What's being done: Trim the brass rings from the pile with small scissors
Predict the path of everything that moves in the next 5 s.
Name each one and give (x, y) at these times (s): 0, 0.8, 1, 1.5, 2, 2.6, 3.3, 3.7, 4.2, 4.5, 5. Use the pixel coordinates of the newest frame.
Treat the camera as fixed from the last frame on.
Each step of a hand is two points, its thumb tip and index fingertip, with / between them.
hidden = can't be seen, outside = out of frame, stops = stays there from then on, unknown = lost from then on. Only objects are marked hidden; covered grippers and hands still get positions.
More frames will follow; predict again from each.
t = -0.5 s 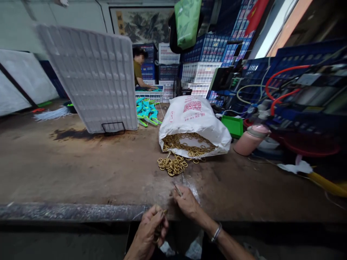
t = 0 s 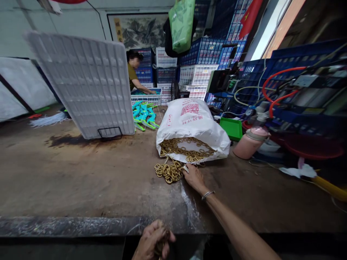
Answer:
small scissors with white grip: (185, 169) (182, 200) (174, 211) (169, 207) (169, 207) (164, 218) (176, 199) (190, 179) (184, 176) (184, 178) (182, 209)
brass ring: hidden (172, 202) (163, 214) (160, 216) (160, 217) (156, 216) (171, 257) hidden hidden hidden hidden
left hand: (166, 224)/(167, 235) (158, 211)/(159, 213) (157, 210)/(160, 213) (162, 217)/(163, 226) (159, 219)/(158, 225) (158, 217)/(155, 226) (168, 259)/outside (171, 243)/(170, 258) unknown
right hand: (184, 169)/(185, 170) (175, 199)/(173, 198) (166, 210)/(165, 212) (162, 209)/(166, 219) (161, 210)/(162, 220) (171, 229)/(164, 225) (183, 207)/(178, 205) (190, 181)/(189, 180) (184, 178)/(184, 175) (185, 179)/(186, 177) (174, 208)/(175, 210)

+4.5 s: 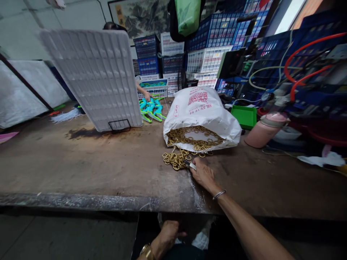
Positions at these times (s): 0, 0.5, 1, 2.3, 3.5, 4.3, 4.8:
small scissors with white grip: (191, 165) (189, 191) (181, 194) (174, 198) (169, 161) (189, 154) (195, 150)
pile of brass rings: (177, 159) (177, 159) (177, 159) (177, 159) (176, 155) (180, 169) (181, 168)
brass ring: hidden (180, 193) (172, 199) (166, 195) (154, 194) hidden hidden
right hand: (193, 166)/(194, 164) (182, 190)/(183, 192) (174, 194)/(176, 201) (181, 206)/(173, 201) (171, 162)/(169, 159) (193, 156)/(190, 156) (199, 152)/(195, 142)

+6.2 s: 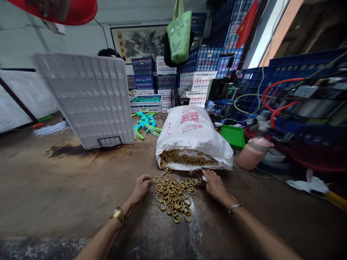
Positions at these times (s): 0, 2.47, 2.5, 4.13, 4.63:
small scissors with white grip: (204, 177) (173, 185) (174, 186) hidden (220, 204)
pile of brass rings: (174, 196) (172, 203) (172, 204) hidden (172, 205)
left hand: (150, 181)/(152, 180) (164, 182)/(168, 181) (164, 183)/(169, 183) (142, 214)/(143, 211) (164, 252)/(166, 257)
right hand: (208, 183)/(201, 172) (178, 191)/(165, 183) (179, 192)/(166, 183) unknown

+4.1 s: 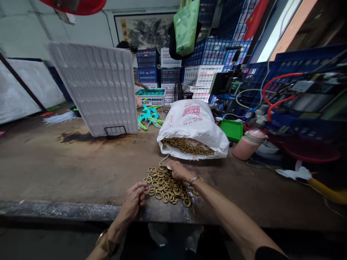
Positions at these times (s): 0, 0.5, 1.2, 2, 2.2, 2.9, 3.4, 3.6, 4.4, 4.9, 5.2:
small scissors with white grip: hidden (213, 185) (201, 177) (176, 198) (175, 199) (177, 210) (170, 216) (171, 206) (166, 199) (167, 197) (174, 196)
brass ring: hidden hidden hidden (167, 208) (166, 208) (167, 212) (164, 211) (170, 227) (153, 229) hidden hidden
left hand: (146, 186)/(147, 185) (163, 214)/(164, 218) (178, 210)/(176, 218) (165, 211)/(168, 214) (165, 213)/(169, 215) (164, 213)/(165, 222) (164, 213)/(163, 222) (166, 225)/(168, 236) (155, 211)/(156, 218) (157, 205)/(157, 210) (162, 199)/(163, 201)

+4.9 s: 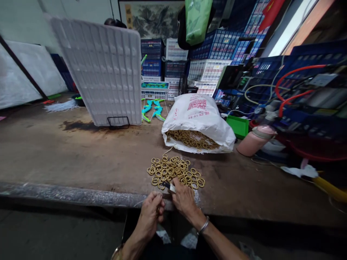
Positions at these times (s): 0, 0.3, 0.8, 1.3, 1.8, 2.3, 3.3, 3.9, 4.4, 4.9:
small scissors with white grip: (171, 187) (179, 186) (177, 185) (178, 191) (172, 196) (166, 181) (176, 175) (176, 179) (179, 185) (174, 197)
brass ring: hidden (171, 187) (169, 188) (170, 191) (167, 189) (160, 207) hidden hidden hidden hidden
brass ring: hidden hidden hidden hidden hidden hidden (165, 178) (167, 185) (171, 191) (171, 193)
left hand: (163, 193)/(161, 198) (168, 187)/(168, 190) (171, 192)/(172, 198) (169, 191)/(169, 199) (168, 193)/(167, 201) (160, 199)/(164, 207) (165, 179)/(166, 178) (167, 184)/(168, 190) (169, 190)/(170, 199) (172, 195)/(170, 202)
right hand: (177, 191)/(173, 186) (173, 185)/(174, 187) (171, 186)/(174, 190) (174, 191)/(174, 196) (179, 204)/(170, 199) (172, 185)/(167, 180) (167, 177)/(170, 182) (168, 181)/(171, 186) (172, 186)/(172, 192) (181, 204)/(175, 202)

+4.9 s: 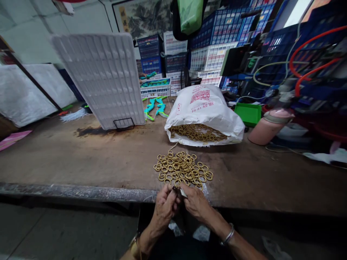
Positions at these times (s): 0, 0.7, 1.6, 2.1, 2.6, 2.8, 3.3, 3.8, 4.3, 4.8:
small scissors with white grip: (181, 191) (167, 180) (179, 184) (181, 185) (175, 194) (177, 185) (167, 180) (181, 167) (182, 170) (186, 168)
brass ring: (175, 187) (156, 209) hidden hidden hidden hidden hidden hidden hidden hidden
brass ring: hidden hidden (170, 188) (173, 189) (166, 189) (169, 197) (159, 198) hidden hidden hidden
left hand: (177, 189)/(176, 196) (158, 198)/(160, 195) (171, 188)/(169, 196) (169, 188)/(170, 196) (169, 191)/(167, 199) (166, 196)/(167, 204) (158, 193)/(162, 192) (162, 180)/(163, 182) (170, 174)/(168, 181) (172, 175)/(172, 174)
right hand: (188, 198)/(181, 196) (172, 182)/(170, 181) (172, 184)/(176, 192) (176, 186)/(177, 192) (182, 198)/(175, 193) (184, 189)/(178, 187) (174, 180)/(171, 179) (173, 170)/(176, 175) (175, 174)/(178, 178) (177, 173)/(177, 175)

